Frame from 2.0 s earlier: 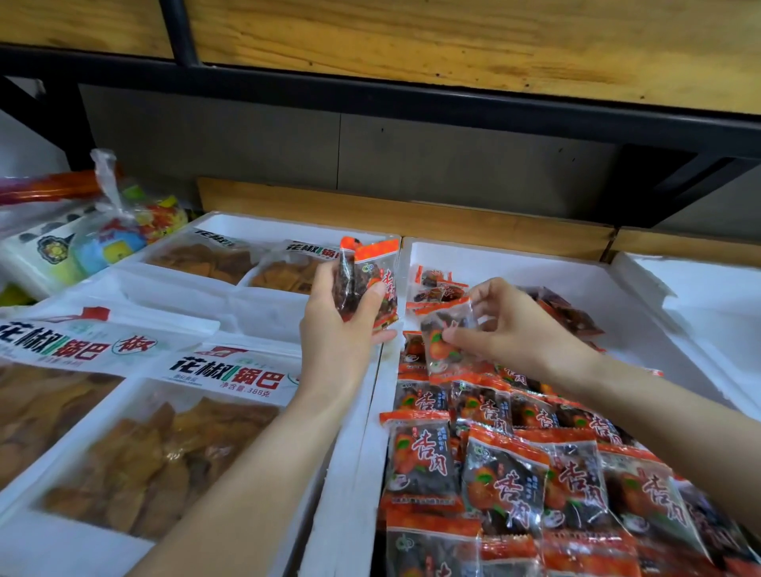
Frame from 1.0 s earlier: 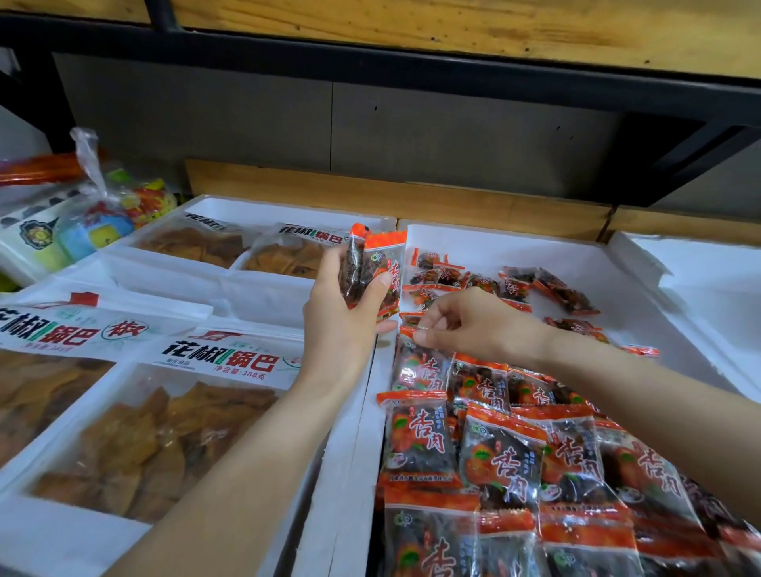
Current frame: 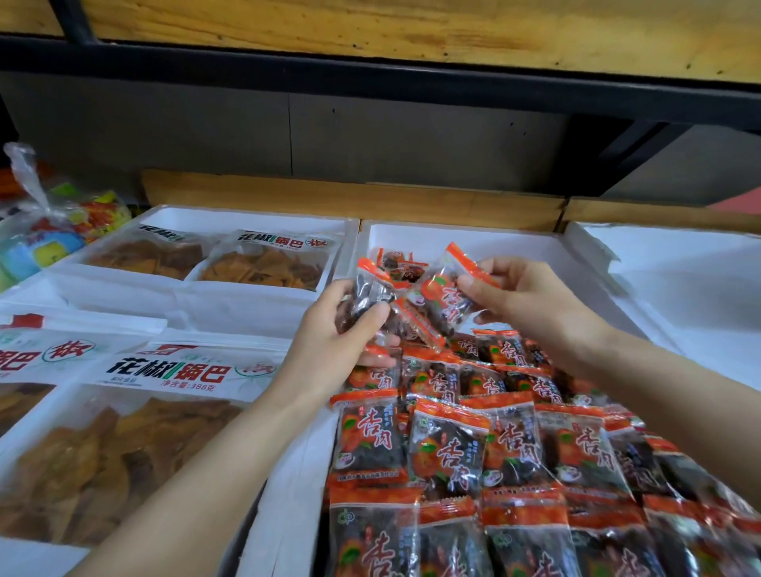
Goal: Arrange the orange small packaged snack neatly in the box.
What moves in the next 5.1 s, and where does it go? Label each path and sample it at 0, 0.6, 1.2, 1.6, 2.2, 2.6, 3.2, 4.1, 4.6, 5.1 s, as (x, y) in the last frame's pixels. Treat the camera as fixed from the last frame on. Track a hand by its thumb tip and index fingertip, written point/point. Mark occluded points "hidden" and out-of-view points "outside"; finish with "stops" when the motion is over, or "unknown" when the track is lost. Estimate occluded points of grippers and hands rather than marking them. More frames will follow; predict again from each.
orange snack packet: (444, 294) (485, 352) (484, 377) stops
orange snack packet: (369, 295) (381, 304) (438, 303) (525, 276) (567, 325) (579, 341) (531, 365) (533, 377) stops
orange snack packet: hidden hidden hidden hidden hidden hidden hidden (427, 316) (430, 304) (464, 289)
orange snack packet: hidden hidden hidden hidden hidden hidden (485, 285) (485, 285) (483, 288) (512, 269)
left hand: (383, 301)/(384, 289) (384, 304)/(387, 293) (430, 314)/(435, 279) (507, 275)/(508, 288) (565, 330)/(587, 289) (581, 318)/(566, 277) (533, 410)/(520, 354) (446, 304)/(452, 281) (436, 319)/(436, 302) (478, 288)/(480, 278)
right hand: (456, 278)/(455, 289) (482, 327)/(483, 337) (476, 298)/(464, 285) (548, 284)/(557, 278) (570, 316)/(565, 282) (574, 332)/(592, 351) (529, 355)/(517, 329) (493, 281)/(482, 262) (469, 305)/(475, 282) (501, 265)/(500, 272)

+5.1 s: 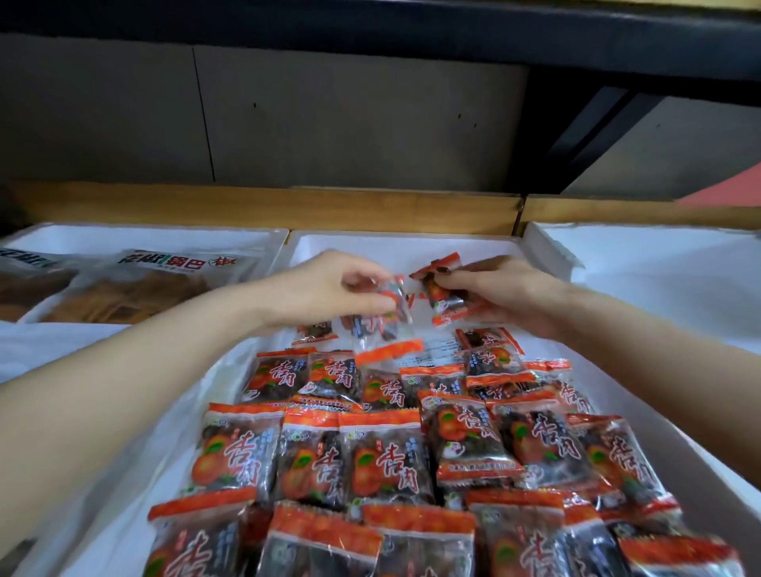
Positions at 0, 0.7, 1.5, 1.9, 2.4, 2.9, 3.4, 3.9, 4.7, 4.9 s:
orange snack packet: (380, 319) (378, 377) (383, 378) stops
orange snack packet: (442, 289) (440, 332) (444, 378) (442, 371) stops
orange snack packet: (487, 303) (487, 303) (487, 303) (487, 303) (478, 311) (498, 283) (570, 361) (561, 372) (587, 392) (587, 392)
orange snack packet: (390, 301) (390, 301) (390, 301) (390, 301) (390, 301) (411, 287) (492, 278) (517, 289) (495, 299) (502, 301)
left hand: (399, 316)/(406, 301) (400, 387)/(417, 353) (403, 399)/(413, 361) (390, 314)/(401, 294) (393, 300)/(395, 284) (414, 300)/(412, 286) (485, 290)/(473, 275) (506, 293)/(497, 281) (485, 297)/(483, 288) (495, 296)/(489, 286)
right hand: (434, 282)/(434, 290) (435, 328)/(425, 310) (419, 342)/(414, 347) (470, 287)/(470, 265) (462, 319)/(473, 290) (481, 273)/(490, 260) (548, 327)/(556, 338) (545, 338)/(544, 347) (488, 350)/(470, 345) (557, 301)/(553, 307)

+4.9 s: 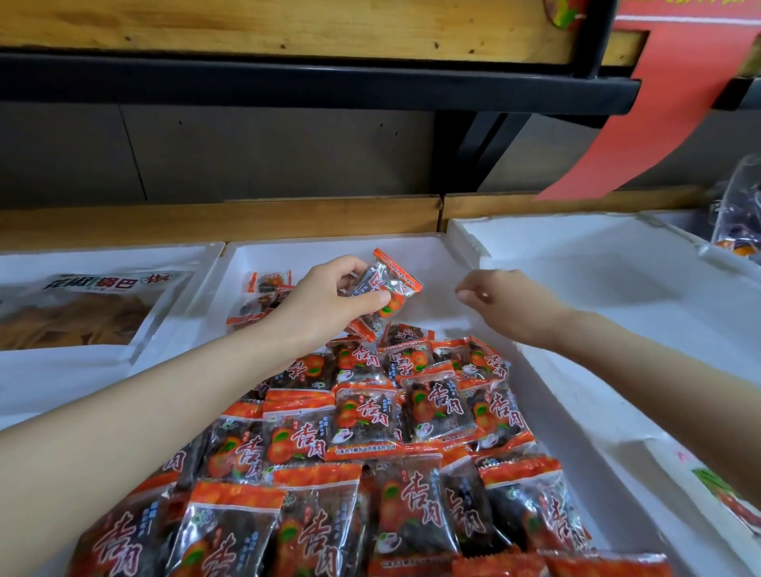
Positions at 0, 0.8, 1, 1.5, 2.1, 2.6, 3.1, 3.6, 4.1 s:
orange snack packet: (482, 359) (473, 351) (467, 360) stops
orange snack packet: (380, 293) (393, 301) (399, 304) (416, 312) (519, 329) (509, 373) (507, 333) (523, 369) (485, 408)
left hand: (391, 289)/(388, 281) (401, 301)/(399, 288) (406, 306)/(404, 292) (423, 310)/(420, 297) (489, 395)/(478, 348) (470, 416)/(464, 399) (473, 328)/(469, 339) (485, 366)/(476, 333) (448, 439)/(450, 393)
right hand: (455, 288)/(457, 294) (456, 314)/(456, 310) (433, 335)/(430, 335) (447, 312)/(447, 324) (506, 312)/(502, 312) (494, 353)/(497, 342) (516, 318)/(501, 324) (503, 349)/(506, 359) (477, 387)/(470, 354)

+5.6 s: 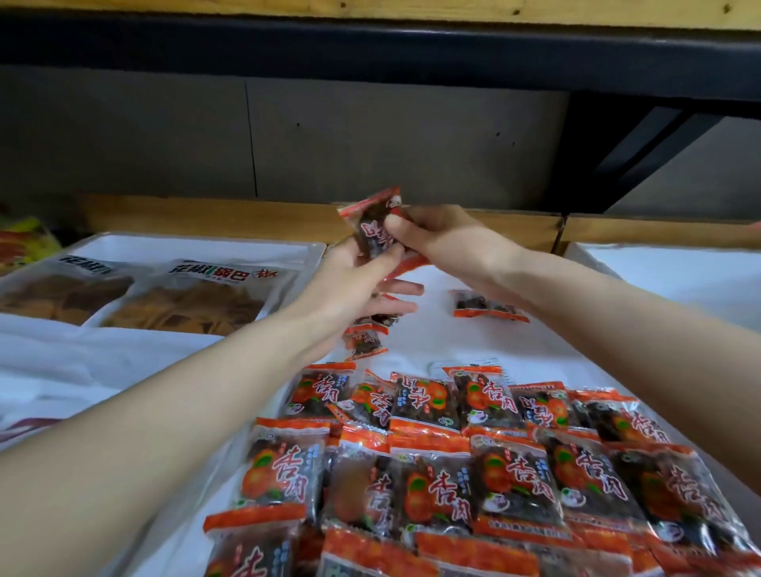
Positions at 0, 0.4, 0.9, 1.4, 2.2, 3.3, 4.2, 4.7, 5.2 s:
orange snack packet: (378, 226) (276, 262) (275, 293) (275, 308) (285, 284) hidden hidden hidden hidden
orange snack packet: hidden (354, 318) (365, 324) (326, 297) (307, 302) (274, 284) (477, 414) (507, 525) outside
orange snack packet: hidden hidden hidden (368, 315) (385, 316) (443, 300) (582, 568) outside outside
left hand: (402, 245)/(406, 239) (294, 262)/(302, 257) (297, 295)/(295, 282) (293, 274)/(306, 287) (327, 305)/(326, 284) (302, 271)/(296, 257) (547, 397)/(473, 346) (613, 535)/(474, 403) outside/(526, 452)
right hand: (386, 213)/(369, 227) (351, 319)/(366, 313) (369, 335)/(386, 341) (345, 275)/(341, 286) (378, 311)/(394, 295) (435, 297)/(429, 304) (594, 572)/(609, 512) (602, 557)/(605, 493) outside

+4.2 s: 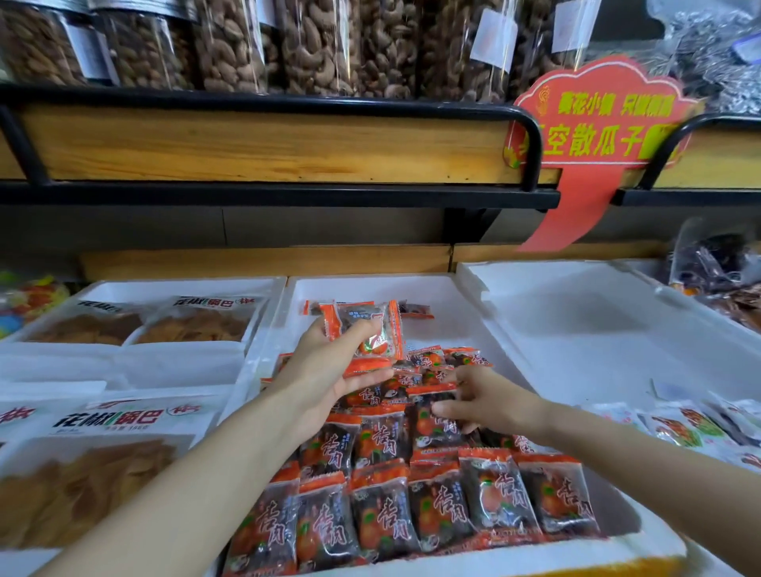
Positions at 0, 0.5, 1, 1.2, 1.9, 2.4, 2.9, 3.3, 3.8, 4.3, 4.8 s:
orange snack packet: hidden hidden hidden hidden (360, 374) (382, 396) (447, 389) (490, 382) (535, 371) (508, 416) (506, 421)
orange snack packet: (363, 331) (372, 361) (414, 395) (433, 415) (469, 392) (464, 419) (467, 421) stops
orange snack packet: (434, 419) (429, 431) stops
left hand: (384, 321)/(368, 314) (398, 354)/(370, 339) (432, 389)/(388, 350) (452, 410)/(422, 372) (379, 368)/(360, 350) (390, 380)/(389, 379) (458, 378)/(441, 363) (484, 398)/(486, 369) (473, 387)/(460, 345) (438, 440)/(450, 384) (438, 451)/(436, 394)
right hand: (427, 405)/(439, 386) (423, 391)/(430, 373) (436, 389)/(439, 403) (443, 411)/(438, 396) (472, 389)/(489, 400) (464, 416)/(478, 398) (476, 371)/(464, 385) (501, 394)/(503, 370) (530, 361)/(538, 374) (503, 400)/(516, 400) (500, 405)/(495, 390)

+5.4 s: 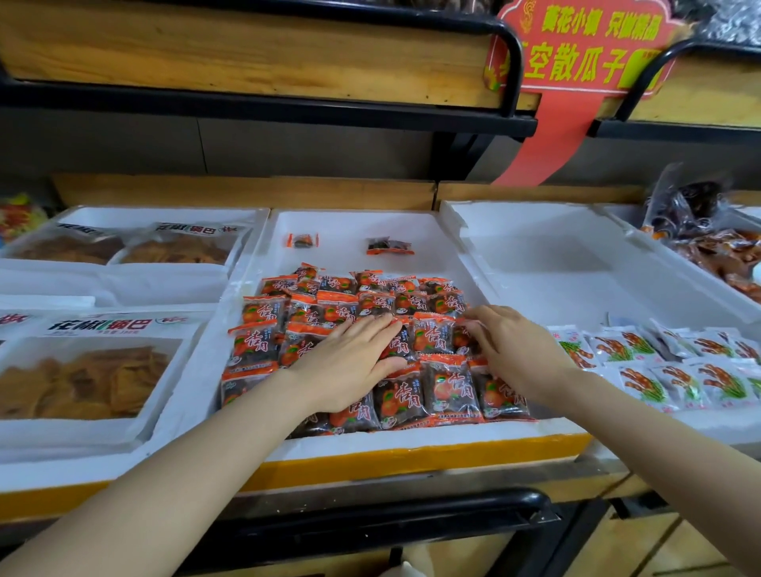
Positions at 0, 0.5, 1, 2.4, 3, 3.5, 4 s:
orange snack packet: (389, 246) (389, 246) (389, 246) (332, 217) (279, 244) (267, 253) (275, 280)
orange snack packet: (307, 272) (307, 275) (308, 276) (299, 219) (242, 225) (218, 212) (195, 235)
left hand: (405, 356)/(405, 312) (348, 255)/(356, 235) (321, 277)/(320, 250) (322, 213)/(325, 213) (267, 250)/(249, 218) (237, 225)/(216, 199) (219, 241)/(196, 219)
right hand: (467, 318)/(461, 311) (413, 236)/(410, 226) (394, 250)/(395, 229) (332, 225)/(332, 222) (266, 244)/(280, 246) (257, 245)/(268, 246) (269, 271)/(269, 262)

